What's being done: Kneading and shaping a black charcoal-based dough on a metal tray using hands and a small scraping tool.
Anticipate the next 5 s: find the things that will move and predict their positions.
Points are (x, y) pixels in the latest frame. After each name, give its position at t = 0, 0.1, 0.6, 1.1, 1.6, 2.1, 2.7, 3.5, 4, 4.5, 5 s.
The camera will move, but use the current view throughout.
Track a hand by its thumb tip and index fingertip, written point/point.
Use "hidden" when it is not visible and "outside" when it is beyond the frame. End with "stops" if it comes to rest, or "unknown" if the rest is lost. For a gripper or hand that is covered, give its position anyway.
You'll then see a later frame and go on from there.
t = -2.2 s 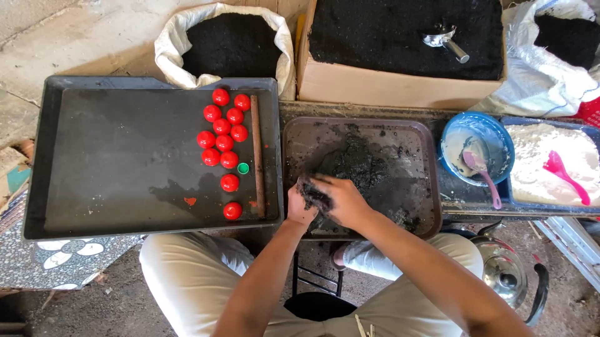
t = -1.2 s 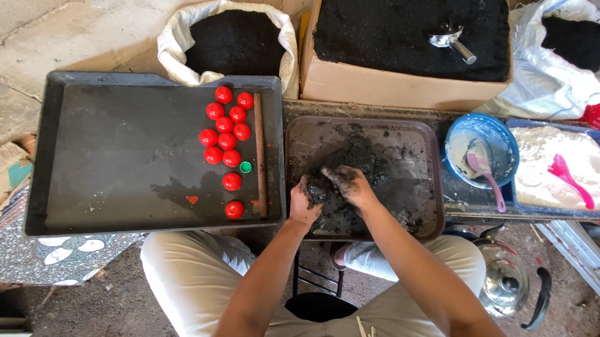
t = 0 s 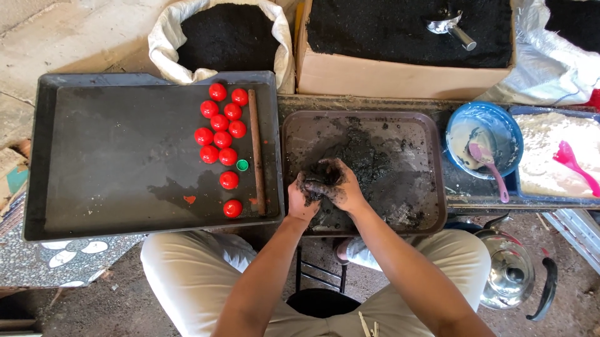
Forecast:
black charcoal dough: (318, 180) (316, 179) (316, 183) (311, 187) (313, 186) (316, 184) (318, 191) (316, 189) (315, 187) (315, 186) (313, 193)
left hand: (310, 172)/(309, 184) (310, 171)/(308, 184) (314, 173)/(312, 187) (311, 181)/(314, 189) (317, 185)/(315, 185) (314, 183)/(313, 189) (330, 206)/(314, 195) (303, 219)/(299, 224) (322, 215)/(319, 224) (332, 216)/(325, 217) (322, 199)/(287, 183)
right hand: (327, 170)/(323, 159) (323, 176)/(321, 162) (308, 176)/(316, 159) (327, 155)/(327, 156) (311, 191)/(305, 175) (319, 190)/(319, 174) (316, 187)/(318, 180) (319, 186)/(322, 179) (319, 186)/(320, 179) (317, 186)/(318, 176) (313, 193)/(313, 183)

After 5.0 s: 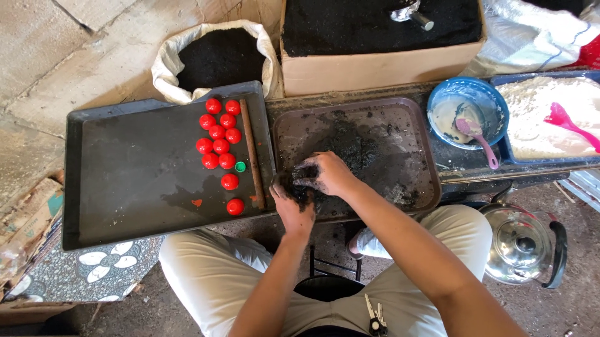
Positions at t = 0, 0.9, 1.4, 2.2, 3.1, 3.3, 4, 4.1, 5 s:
shiny metal tube: hidden (299, 175) (298, 178) (297, 176) (321, 173) (327, 171) (326, 166) (329, 168) (344, 164)
black charcoal dough: (300, 181) (341, 149) stops
left hand: (312, 187)/(278, 176) (303, 188)/(296, 178) (299, 189)/(295, 180) (292, 189)/(293, 188) (317, 190)/(303, 169) (325, 195)/(307, 168) (303, 181)/(323, 169) (311, 181)/(336, 168) (307, 185)/(318, 180)
right hand: (300, 181)/(300, 172) (295, 163)/(298, 164) (321, 197)/(313, 179) (301, 187)/(296, 166) (348, 165)/(347, 165) (355, 164)/(353, 166) (353, 164)/(351, 166) (358, 167)/(356, 173) (364, 153)/(363, 160)

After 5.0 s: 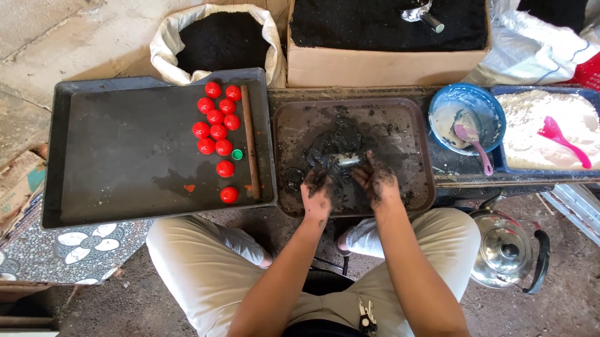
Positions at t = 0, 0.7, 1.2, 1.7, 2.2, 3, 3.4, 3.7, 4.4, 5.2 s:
shiny metal tube: (345, 160) (325, 158) (327, 160) (326, 161) (327, 159) (327, 152) (331, 151) (328, 154) (323, 158) (327, 161)
left hand: (306, 179)/(317, 175) (315, 177)/(316, 182) (306, 174)/(319, 165) (302, 177)/(316, 174) (310, 182)/(321, 182) (307, 168)/(319, 166) (324, 179)/(318, 187) (297, 169)/(317, 166) (303, 165)/(323, 164) (293, 165)/(312, 161)
right hand: (369, 150)/(366, 157) (350, 159)/(351, 167) (348, 162)/(350, 166) (369, 168)/(356, 170) (354, 174)/(347, 172) (356, 176)/(350, 173) (345, 170)/(348, 172) (353, 174)/(348, 171) (349, 183)/(349, 176) (368, 185)/(356, 176)

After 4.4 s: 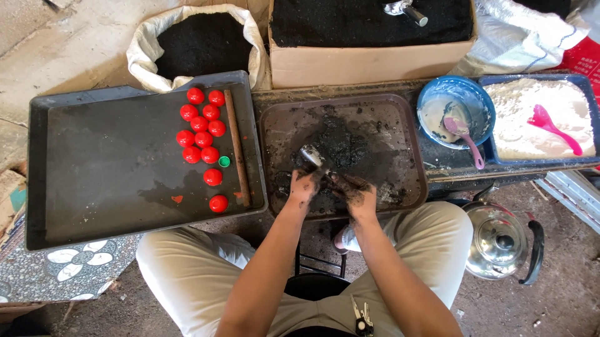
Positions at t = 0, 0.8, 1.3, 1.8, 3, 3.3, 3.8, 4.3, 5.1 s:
shiny metal tube: (314, 158) (319, 160) (318, 158) (307, 160) (309, 168) (306, 166) (305, 173) hidden hidden
left hand: (295, 165)/(315, 164) (285, 166)/(304, 161) (274, 183)/(288, 173) (287, 172)/(296, 167) (291, 171)/(307, 168) (288, 176)/(305, 173) (273, 178)/(295, 172) (267, 181)/(285, 170) (275, 186)/(292, 176)
right hand: (341, 183)/(340, 176) (361, 183)/(348, 174) (358, 182)/(346, 176) (342, 182)/(336, 178) (334, 170)/(331, 173) (346, 163)/(343, 170) (309, 149)/(315, 145) (232, 154)/(229, 147) (225, 153)/(223, 151)

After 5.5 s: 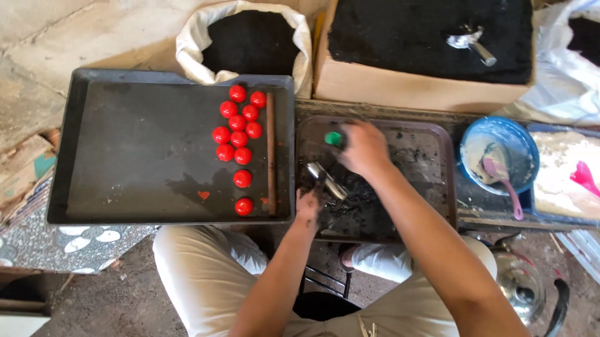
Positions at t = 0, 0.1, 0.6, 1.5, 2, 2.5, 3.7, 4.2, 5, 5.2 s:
shiny metal tube: (327, 182) (323, 176) (322, 173) (323, 174) (322, 174) (324, 175) (326, 174) (326, 177) (340, 186) (346, 186)
green bottle cap: (333, 139) (359, 157) (360, 196) (361, 195) (363, 196) (365, 196) (371, 196) (370, 210) hidden hidden
left hand: (297, 182)/(315, 181) (296, 175)/(316, 176) (298, 166)/(322, 173) (301, 172)/(313, 171) (305, 175)/(311, 186) (305, 175)/(312, 180) (309, 183)/(320, 180) (310, 186)/(319, 178) (312, 179)/(321, 177) (330, 178)/(319, 171)
right hand: (339, 154)/(341, 136) (360, 171)/(368, 159) (364, 207)/(371, 204) (367, 200)/(370, 203) (372, 200)/(372, 201) (375, 200)/(374, 199) (366, 202)/(374, 191) (364, 209)/(371, 199) (362, 198)/(363, 187) (361, 195)/(364, 187)

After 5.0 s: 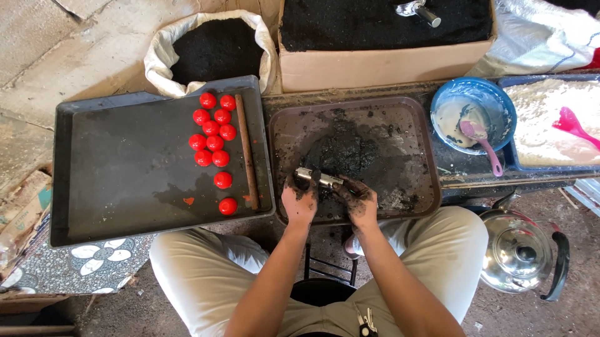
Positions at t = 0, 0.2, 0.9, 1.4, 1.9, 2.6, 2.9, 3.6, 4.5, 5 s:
shiny metal tube: (319, 178) (320, 177) (290, 172) (295, 166) (296, 168) (296, 172) stops
green bottle cap: hidden hidden (353, 194) (353, 194) (351, 181) (296, 162) (297, 162) (299, 163) (292, 164) (291, 166)
left hand: (291, 176)/(303, 173) (299, 172)/(292, 166) (297, 181)/(289, 165) (298, 176)/(291, 165) stops
right hand: (338, 186)/(339, 176) (337, 184)/(341, 175) (293, 175)/(294, 167) (365, 188)/(358, 175) (353, 200)/(354, 184) (302, 170)/(301, 162) (304, 169)/(303, 163) (308, 168)/(311, 165) (308, 168)/(304, 168) (306, 172)/(307, 171)

